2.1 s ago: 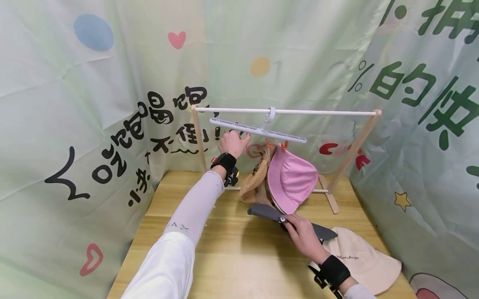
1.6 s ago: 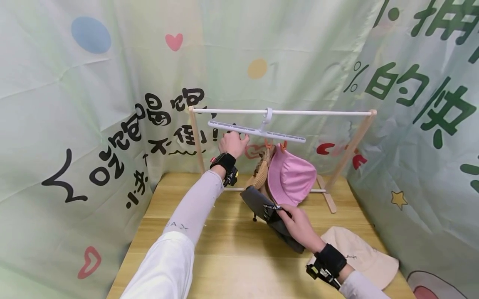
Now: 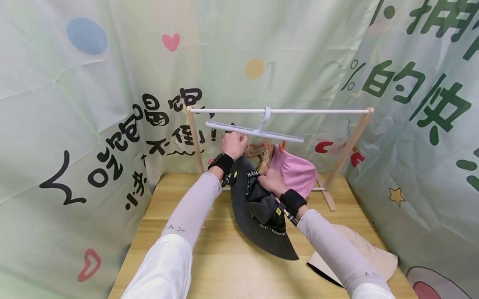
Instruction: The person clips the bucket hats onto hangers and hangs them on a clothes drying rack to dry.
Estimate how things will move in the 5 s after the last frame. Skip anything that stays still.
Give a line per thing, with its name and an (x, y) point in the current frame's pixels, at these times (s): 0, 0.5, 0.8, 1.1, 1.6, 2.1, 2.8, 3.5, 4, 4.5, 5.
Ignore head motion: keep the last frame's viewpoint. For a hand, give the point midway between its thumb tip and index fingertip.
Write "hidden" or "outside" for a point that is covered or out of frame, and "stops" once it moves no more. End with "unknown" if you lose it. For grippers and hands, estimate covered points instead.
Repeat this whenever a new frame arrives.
black bucket hat: (260, 208) (261, 204) (261, 204) (262, 206) (264, 206) (263, 208) (261, 209) (256, 208) (248, 201) (251, 198) (238, 177)
left hand: (247, 139) (246, 139) (247, 139) (247, 140) (247, 139) (248, 141) (248, 142) (246, 142) (247, 145) (244, 146) (232, 143)
right hand: (266, 181) (269, 172) (265, 173) (257, 172) (259, 169) (255, 159) (256, 156) (253, 160) (255, 166) (261, 169) (286, 174)

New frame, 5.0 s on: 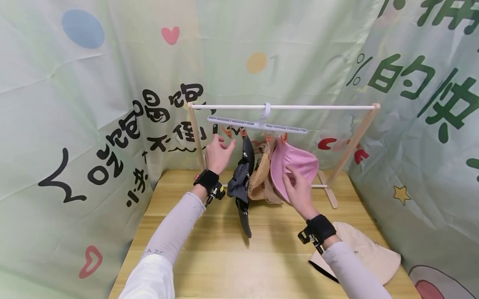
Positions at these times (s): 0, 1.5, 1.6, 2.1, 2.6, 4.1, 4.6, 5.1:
cream bucket hat: (358, 253) (350, 254) (349, 254) (351, 255) (351, 257) (339, 260) stops
left hand: (233, 140) (238, 127) (237, 127) (237, 125) (237, 127) stops
right hand: (289, 172) (353, 229) (354, 230) (353, 234) (353, 240) (312, 252) (316, 260) (316, 268)

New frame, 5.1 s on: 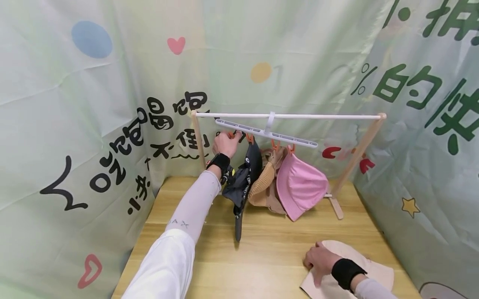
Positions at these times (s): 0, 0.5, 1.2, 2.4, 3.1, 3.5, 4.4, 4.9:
cream bucket hat: (344, 274) (328, 269) (311, 263) (291, 253) (275, 243) (260, 230) (241, 216) (248, 216)
left hand: (239, 136) (240, 135) (241, 138) (242, 147) (242, 146) (240, 146) stops
right hand: (321, 281) (310, 255) (303, 236) (290, 226) (277, 217) (264, 202) (251, 182) (253, 179)

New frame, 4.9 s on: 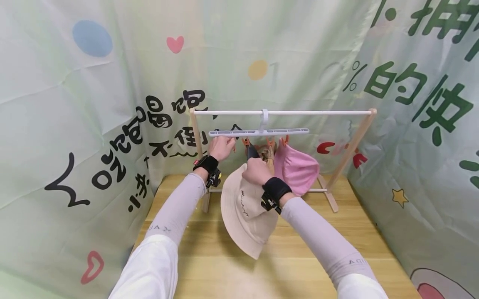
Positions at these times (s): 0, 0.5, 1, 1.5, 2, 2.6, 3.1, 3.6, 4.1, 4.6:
cream bucket hat: (247, 209) (239, 204) (231, 199) (233, 200) (233, 202) (233, 198) (233, 191) (231, 191) (229, 187) (231, 180)

